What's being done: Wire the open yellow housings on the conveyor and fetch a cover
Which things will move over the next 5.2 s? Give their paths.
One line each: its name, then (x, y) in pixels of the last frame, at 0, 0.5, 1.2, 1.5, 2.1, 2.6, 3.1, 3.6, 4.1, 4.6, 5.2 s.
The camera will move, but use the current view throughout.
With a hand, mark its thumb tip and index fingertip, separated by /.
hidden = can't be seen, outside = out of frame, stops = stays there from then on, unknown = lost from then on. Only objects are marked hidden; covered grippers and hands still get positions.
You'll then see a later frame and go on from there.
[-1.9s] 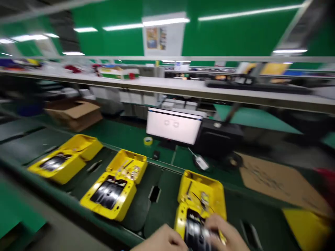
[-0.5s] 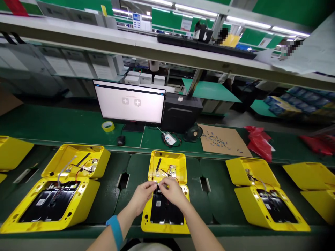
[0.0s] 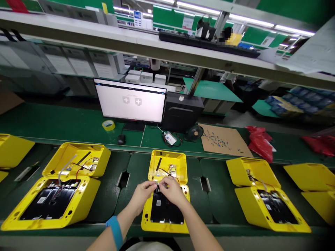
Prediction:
grey flat ribbon cable: (158, 184) (158, 184) (157, 183) (157, 181) (162, 172) stops
grey flat ribbon cable: (64, 168) (64, 168) (64, 168) (64, 168) (64, 168) (64, 168) (64, 168) (65, 170) (66, 168) (46, 176) (44, 178)
left hand: (157, 185)/(157, 184) (156, 185)/(156, 185) (155, 184)/(157, 183) (156, 181)/(159, 182) (142, 181)/(146, 181) (56, 184)/(69, 184) outside/(15, 187) outside/(16, 194) (6, 181)/(26, 178) (15, 179)/(31, 176) (16, 180)/(30, 177)
right hand: (161, 184)/(161, 187) (160, 185)/(160, 188) (160, 184)/(159, 187) (160, 181)/(160, 184) (165, 170)/(166, 162) (64, 195)/(59, 191) (5, 194)/(1, 195) (48, 171)/(53, 170) (48, 162)/(56, 163) (23, 174)/(26, 176) (27, 177)/(25, 180)

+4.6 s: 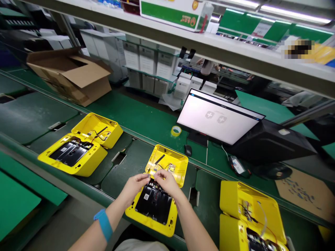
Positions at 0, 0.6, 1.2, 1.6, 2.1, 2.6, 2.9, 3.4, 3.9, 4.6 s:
grey flat ribbon cable: (153, 176) (151, 177) (151, 176) (151, 176) (150, 177) (150, 177) (150, 177) (152, 177) (160, 174) (160, 174)
left hand: (151, 179)/(150, 175) (150, 179)/(149, 175) (149, 178)/(149, 175) (149, 177)/(149, 174) (148, 179)/(149, 176) (147, 180)/(149, 176) (147, 179)/(149, 176) (148, 179)/(152, 178) (130, 188)/(141, 186) (23, 241)/(50, 238)
right hand: (156, 176)/(155, 178) (154, 178)/(152, 180) (153, 178)/(152, 179) (153, 178)/(152, 179) (152, 179)/(150, 180) (151, 180)/(150, 181) (151, 179)/(150, 181) (152, 180)/(152, 181) (155, 193)/(156, 178) (39, 245)/(35, 245)

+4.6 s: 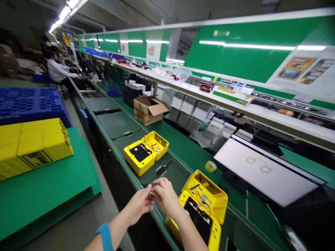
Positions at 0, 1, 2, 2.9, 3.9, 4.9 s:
left hand: (151, 186)/(155, 194) (125, 141)/(127, 145) (142, 135)/(143, 137) stops
right hand: (155, 193)/(151, 192) (144, 141)/(146, 140) (143, 136)/(142, 137) stops

